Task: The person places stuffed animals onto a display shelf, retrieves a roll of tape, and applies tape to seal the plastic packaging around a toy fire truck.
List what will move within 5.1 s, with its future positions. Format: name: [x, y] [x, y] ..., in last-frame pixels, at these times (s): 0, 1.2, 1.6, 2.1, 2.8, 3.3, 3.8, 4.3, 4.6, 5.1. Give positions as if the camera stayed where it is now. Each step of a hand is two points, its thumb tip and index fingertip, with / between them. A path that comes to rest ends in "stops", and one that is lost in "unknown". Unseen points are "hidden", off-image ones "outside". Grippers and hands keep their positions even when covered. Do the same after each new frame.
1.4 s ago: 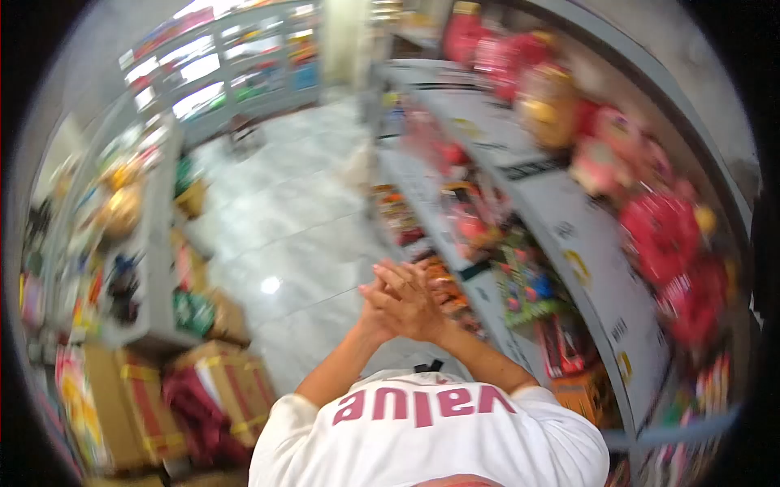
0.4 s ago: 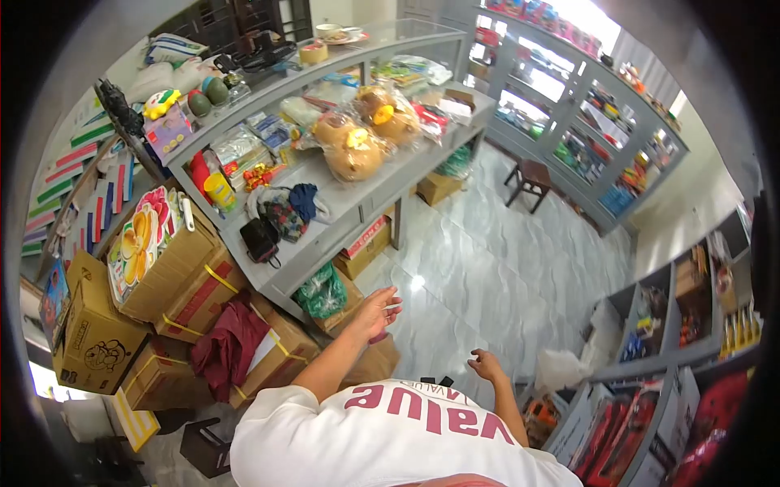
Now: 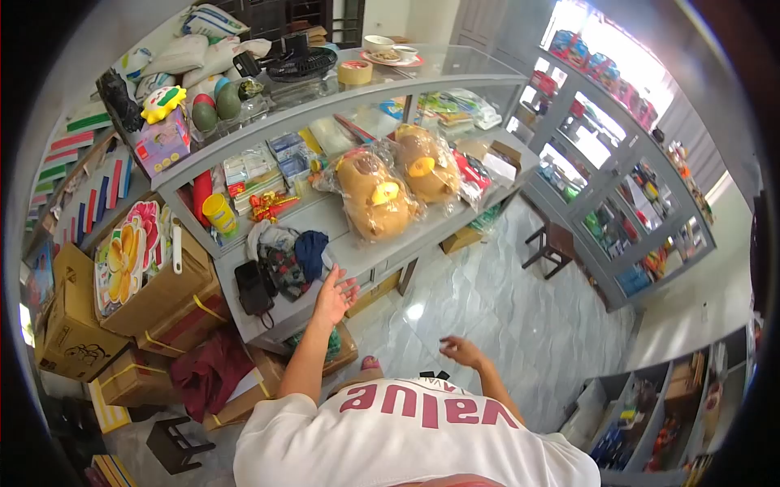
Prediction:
plastic-wrapped capybara plush: [374, 197] [359, 209] [326, 369] outside hidden hidden hidden hidden hidden hidden
left hand: [336, 267]/[346, 272] [383, 242]/[343, 240] [383, 390]/[331, 408] outside unknown
right hand: [441, 351]/[442, 341] [404, 236]/[396, 217] [389, 347]/[363, 325] [358, 478]/[322, 468] unknown

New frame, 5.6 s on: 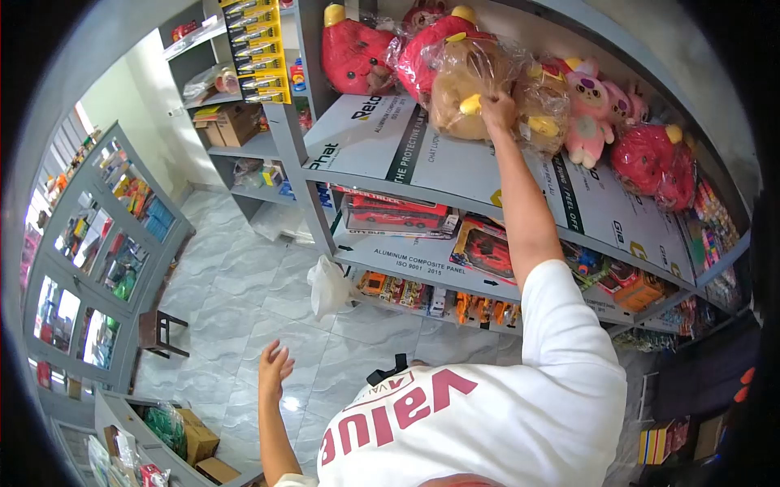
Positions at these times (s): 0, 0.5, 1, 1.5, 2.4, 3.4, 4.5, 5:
plastic-wrapped capybara plush: outside outside outside outside outside outside [433, 313] [428, 135]
left hand: [285, 351]/[277, 343] [310, 359]/[304, 358] [219, 377]/[239, 349] outside outside outside [340, 336]/[398, 277] [364, 198]/[367, 134]
right hand: [479, 97]/[486, 98] [479, 90]/[498, 89] [259, 377]/[237, 370] [314, 353]/[308, 349] outside/[152, 486] outside [403, 379]/[464, 367] [435, 219]/[484, 166]

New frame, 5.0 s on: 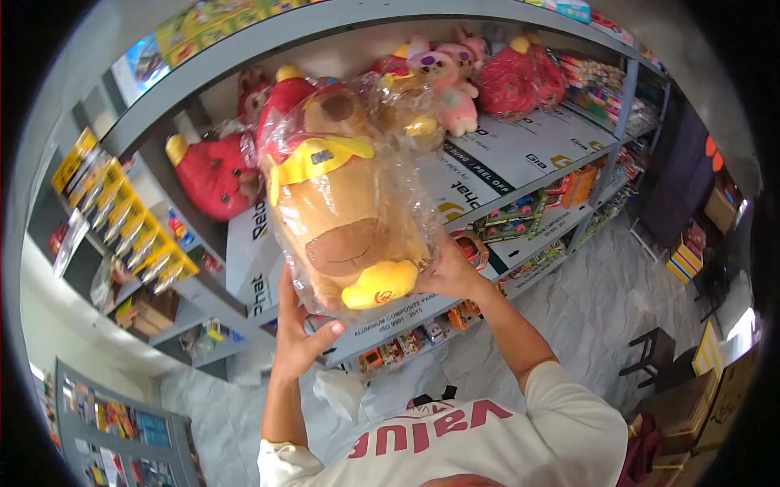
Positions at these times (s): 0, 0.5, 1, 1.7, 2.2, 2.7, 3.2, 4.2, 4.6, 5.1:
plastic-wrapped capybara plush: [347, 222] [477, 130] [507, 81] [489, 89] [491, 91] [488, 93] [488, 93] [488, 93] [488, 93] hidden
left hand: [344, 326]/[293, 259] [475, 171]/[440, 138] [513, 109]/[486, 84] [495, 113]/[467, 99] [493, 117]/[460, 97] [520, 100]/[503, 73] [665, 140]/[686, 106] unknown
right hand: [405, 288]/[412, 211] [511, 172]/[507, 134] [530, 108]/[532, 83] [511, 105]/[513, 93] [512, 112]/[516, 96] [570, 89]/[572, 80] [666, 114]/[674, 107] [649, 98]/[661, 90] [681, 161]/[700, 153] [520, 426]/[572, 438]

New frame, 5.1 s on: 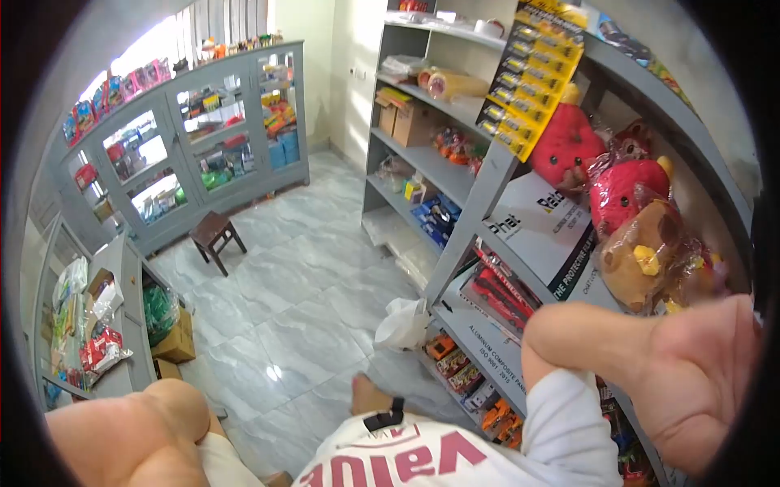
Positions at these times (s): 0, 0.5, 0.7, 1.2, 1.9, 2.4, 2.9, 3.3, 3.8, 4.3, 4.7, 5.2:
roll of clear yellowish packing tape: hidden hidden hidden hidden hidden hidden hidden hidden hidden hidden [73, 387] [124, 344]

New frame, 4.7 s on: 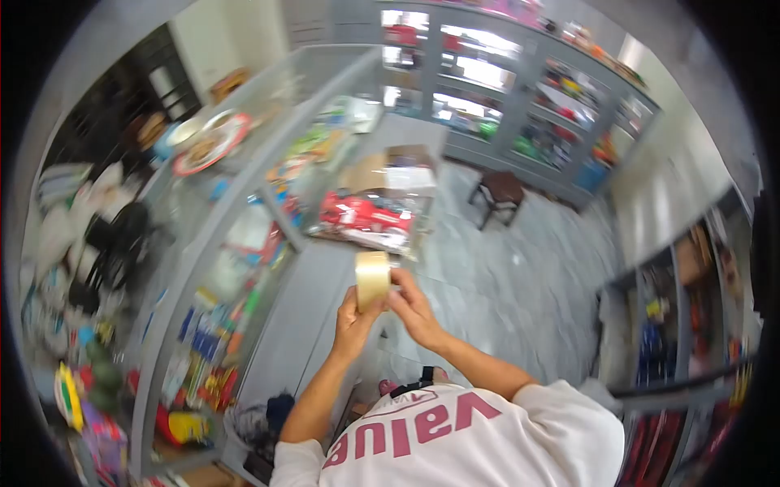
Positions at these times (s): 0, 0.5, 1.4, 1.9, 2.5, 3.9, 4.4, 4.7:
roll of clear yellowish packing tape: [373, 280] [492, 289] [566, 328] [564, 420] outside hidden hidden hidden
left hand: [385, 304]/[384, 292] [478, 287]/[474, 286] [572, 321]/[565, 329] [574, 419]/[562, 421] outside unknown
right hand: [389, 296]/[382, 276] [492, 301]/[475, 300] [569, 369]/[566, 366] [520, 473]/[513, 462] outside unknown

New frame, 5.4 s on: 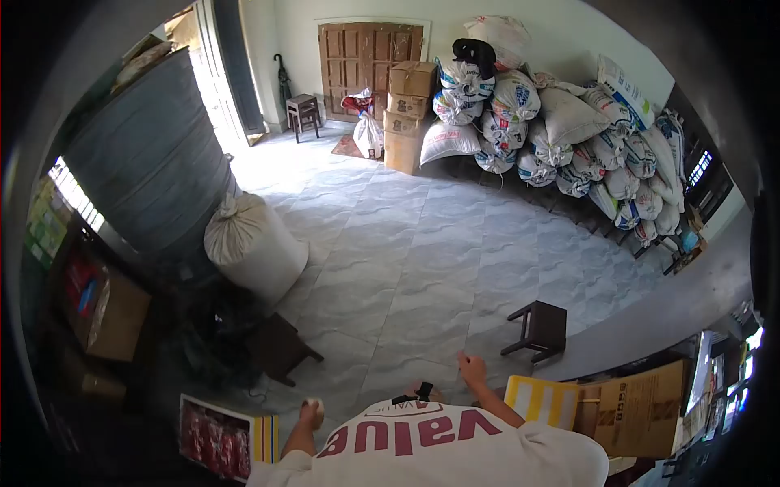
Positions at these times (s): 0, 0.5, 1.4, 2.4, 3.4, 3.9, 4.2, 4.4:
roll of clear yellowish packing tape: [313, 407] [325, 281] [292, 174] [308, 182] [323, 210] [328, 297] [336, 388] [327, 432]
left hand: [317, 401]/[316, 402] [328, 276]/[326, 279] [293, 170]/[294, 176] [306, 178]/[307, 187] [328, 215]/[324, 219] [341, 305]/[342, 314] [391, 383]/[386, 381] [413, 417]/[410, 415]
right hand: [459, 354]/[464, 367] [470, 277]/[474, 274] [391, 170]/[391, 171] [285, 143]/[281, 145] [317, 215]/[321, 219] [327, 290]/[330, 299] [339, 385]/[339, 390] [331, 430]/[329, 433]

